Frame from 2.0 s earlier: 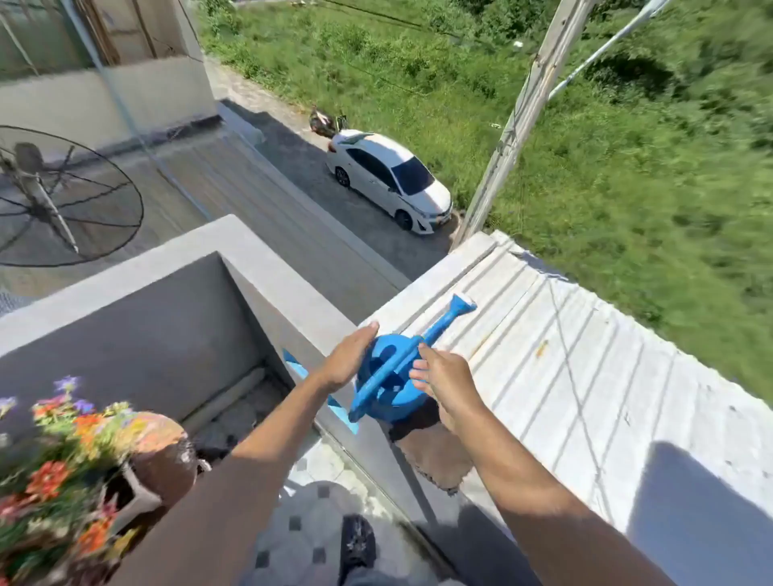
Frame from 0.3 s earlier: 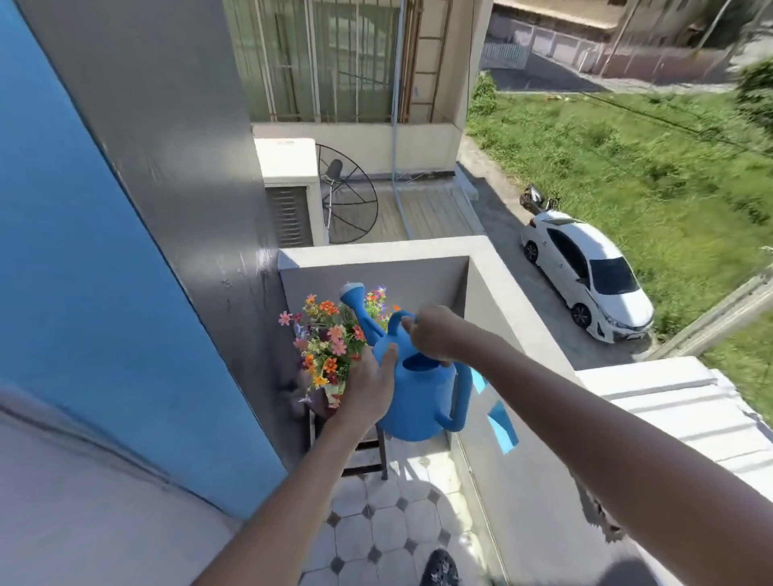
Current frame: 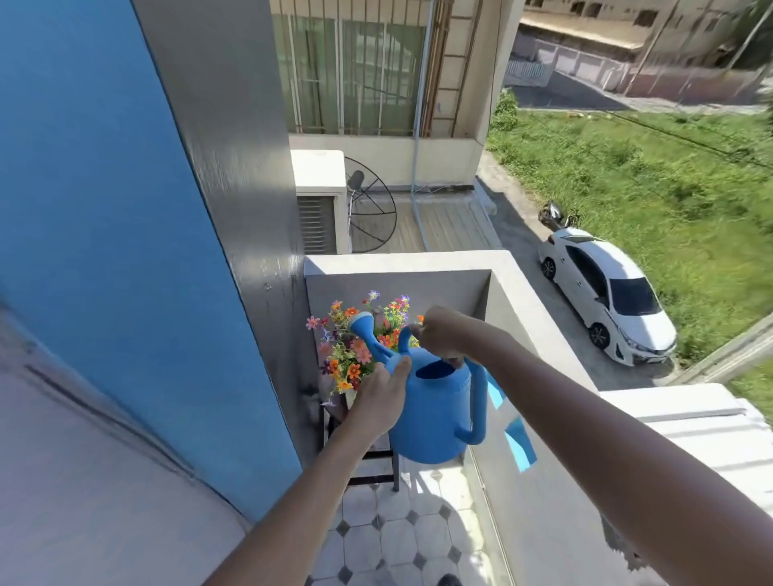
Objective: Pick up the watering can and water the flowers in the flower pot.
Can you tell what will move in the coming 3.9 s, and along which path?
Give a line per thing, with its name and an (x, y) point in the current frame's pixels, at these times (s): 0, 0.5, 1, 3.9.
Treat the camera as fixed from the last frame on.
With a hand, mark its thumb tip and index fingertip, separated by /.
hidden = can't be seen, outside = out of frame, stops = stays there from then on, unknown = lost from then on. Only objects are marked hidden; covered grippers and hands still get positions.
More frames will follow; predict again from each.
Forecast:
blue watering can: (430, 405) (442, 398) (480, 406) (493, 436)
left hand: (407, 354)/(403, 377) (419, 340)/(416, 373) (460, 349)/(452, 372) (469, 378)/(458, 395)
right hand: (436, 351)/(432, 319) (430, 319)/(439, 332) (470, 331)/(478, 340) (486, 348)/(498, 368)

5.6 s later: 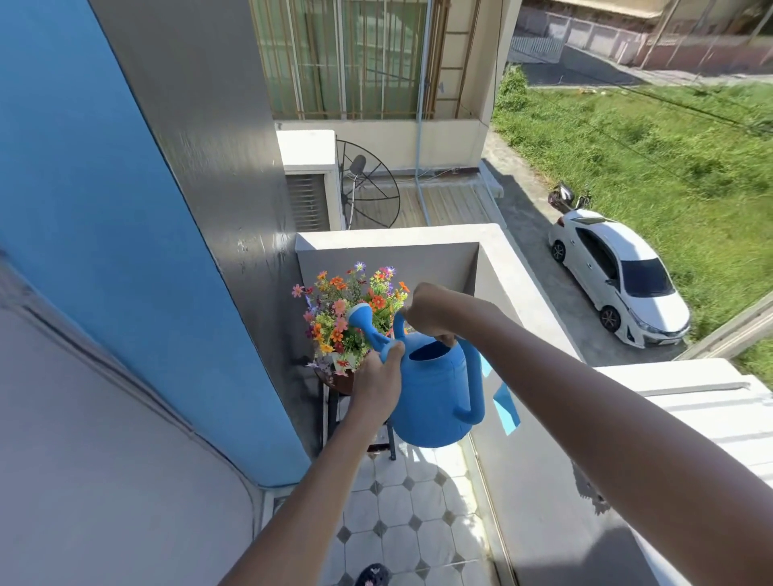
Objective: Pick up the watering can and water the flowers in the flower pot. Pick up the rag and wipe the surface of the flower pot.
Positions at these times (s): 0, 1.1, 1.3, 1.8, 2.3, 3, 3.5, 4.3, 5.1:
blue watering can: (431, 390) (442, 349) (469, 348) (567, 352) (571, 352) (580, 350) stops
brown rag: (588, 486) (588, 486) (588, 486) (588, 486) (588, 486) (641, 398) (614, 352) (452, 315) (435, 307)
left hand: (398, 340)/(399, 367) (435, 311)/(431, 311) (475, 309)/(469, 309) (572, 315)/(569, 332) (584, 314)/(584, 322) (592, 319)/(580, 310) (546, 365)/(538, 355) (416, 335)/(404, 329) (378, 348)/(382, 347)
right hand: (409, 315)/(416, 322) (457, 291)/(452, 314) (501, 303)/(493, 310) (588, 316)/(581, 314) (597, 319)/(591, 320) (639, 443)/(631, 436) (584, 387)/(585, 400) (454, 340)/(457, 338) (427, 337)/(427, 334)

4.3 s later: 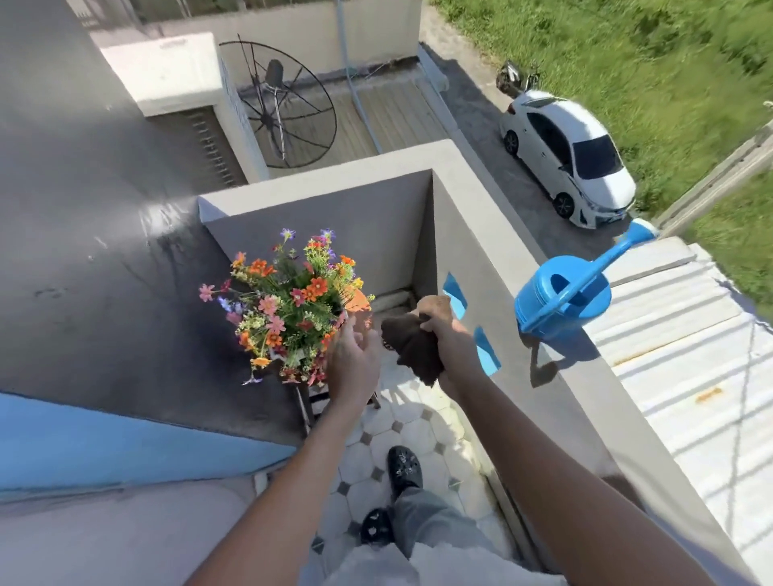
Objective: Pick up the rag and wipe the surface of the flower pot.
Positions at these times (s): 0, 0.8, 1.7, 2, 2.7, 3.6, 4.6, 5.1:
brown rag: (413, 343) (390, 298) (336, 287) (367, 190) (334, 253) (374, 253) (371, 223) (331, 295)
white flower pot with colorful flowers: (294, 318) (286, 324) (260, 243) (258, 225) (233, 199) (256, 207) (251, 207) (246, 197)
left hand: (372, 330)/(357, 320) (332, 336)/(338, 330) (294, 293)/(302, 304) (293, 295)/(302, 305) (272, 278)/(270, 285) (290, 286)/(279, 292) (278, 280)/(268, 293) (258, 268)/(260, 277)
right hand: (421, 329)/(424, 324) (388, 315)/(388, 308) (320, 283)/(317, 274) (363, 192)/(353, 214) (317, 253)/(312, 238) (386, 216)/(376, 222) (377, 200)/(365, 197) (335, 289)/(332, 271)

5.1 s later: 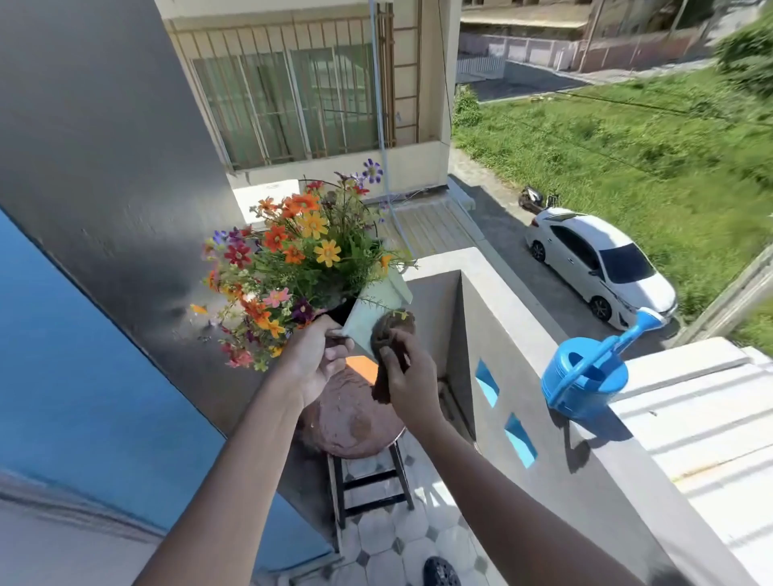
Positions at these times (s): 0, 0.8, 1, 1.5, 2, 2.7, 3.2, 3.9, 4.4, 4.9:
brown rag: (389, 344) (431, 322) (433, 328) (430, 345) (395, 341) (429, 274) (407, 289) (423, 257) (404, 292) (424, 230)
white flower pot with colorful flowers: (326, 285) (349, 288) (351, 291) (359, 293) (349, 272) (369, 261) (359, 240) (360, 238) (361, 237) (358, 226)
left hand: (337, 329)/(339, 333) (320, 328)/(325, 348) (314, 324)/(324, 346) (301, 303)/(317, 323) (359, 308)/(376, 332) (360, 307)/(382, 314) (348, 281)/(366, 285) (356, 282)/(373, 287) (352, 278)/(368, 285) (356, 269)/(374, 275)
right hand: (387, 348)/(386, 336) (409, 275)/(410, 285) (413, 278)/(408, 274) (424, 299)/(432, 304) (390, 298)/(390, 292) (432, 253)/(422, 244) (405, 298)/(398, 287) (427, 242)/(416, 237) (401, 308)/(396, 285) (425, 230)/(419, 227)

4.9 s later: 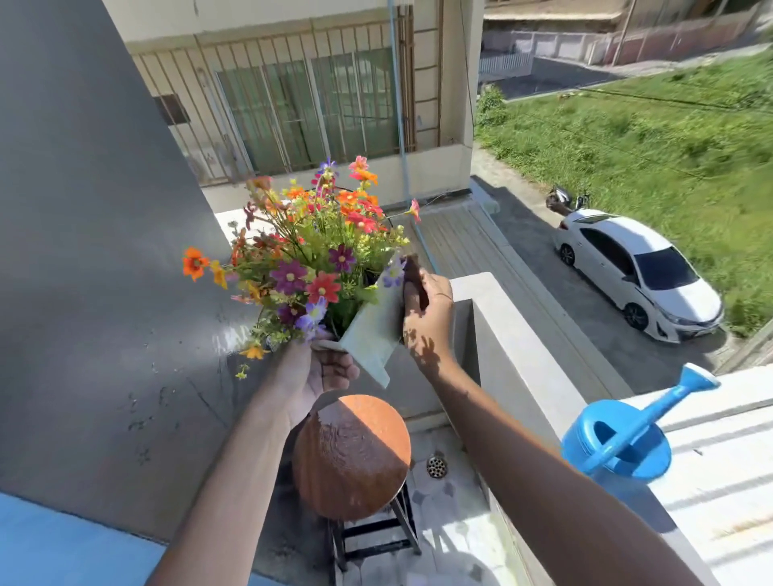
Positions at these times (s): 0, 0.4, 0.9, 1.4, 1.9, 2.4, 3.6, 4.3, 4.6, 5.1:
brown rag: (413, 282) (382, 368) (411, 307) (424, 364) (414, 378) (370, 380) (367, 329) (362, 349) (358, 363) (312, 443)
white flower pot with colorful flowers: (326, 285) (327, 273) (330, 285) (344, 314) (345, 317) (332, 296) (298, 287) (296, 317) (298, 321) (277, 332)
left hand: (325, 335)/(343, 347) (316, 326)/(332, 338) (308, 337)/(314, 354) (284, 346)/(286, 362) (276, 325)/(280, 350) (347, 326)/(371, 362) (317, 356)/(331, 366) (310, 369)/(323, 378) (308, 367)/(322, 378) (288, 365)/(299, 369)
right hand: (413, 284)/(408, 276) (383, 370)/(379, 347) (410, 277)/(401, 275) (415, 309)/(402, 326) (409, 347)/(414, 342) (376, 329)/(383, 345) (365, 317)/(367, 291) (354, 349)/(355, 334) (351, 363)/(352, 361) (322, 452)/(322, 445)

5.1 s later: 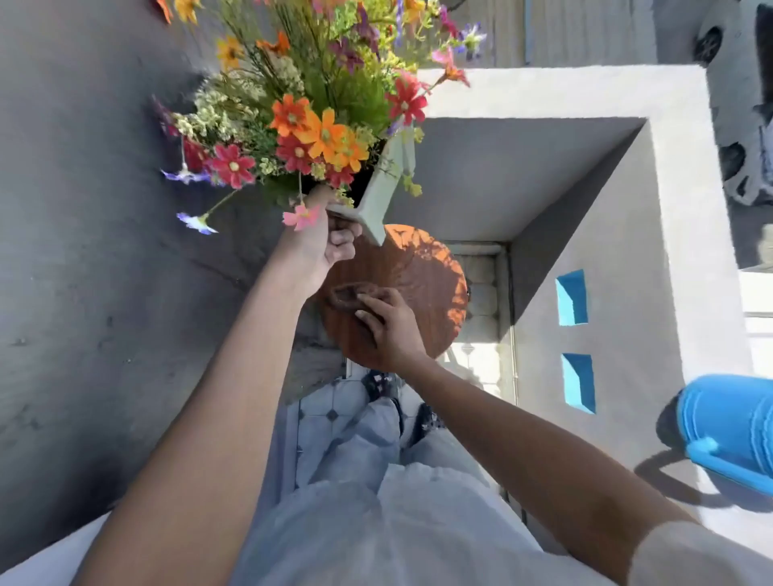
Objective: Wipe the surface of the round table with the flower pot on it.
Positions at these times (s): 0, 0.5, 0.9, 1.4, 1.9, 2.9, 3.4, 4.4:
brown rag: (350, 297) (399, 282) (394, 291) (397, 238) (319, 316) (436, 248) (341, 344) (440, 261)
white flower pot with colorful flowers: (314, 127) (321, 131) (321, 126) (319, 127) (319, 118) (323, 146) (325, 159) (328, 155)
left hand: (331, 196)/(350, 212) (324, 169)/(346, 179) (325, 172)/(349, 183) (328, 161)/(346, 175) (328, 155)/(351, 167) (335, 193)/(350, 202) (337, 206)/(354, 217) (339, 196)/(357, 209)
right hand: (362, 313)/(362, 302) (408, 294)/(402, 279) (404, 304)/(402, 292) (405, 247)/(404, 240) (328, 323)/(320, 314) (451, 269)/(448, 279) (353, 357)/(349, 343) (455, 278)/(457, 276)

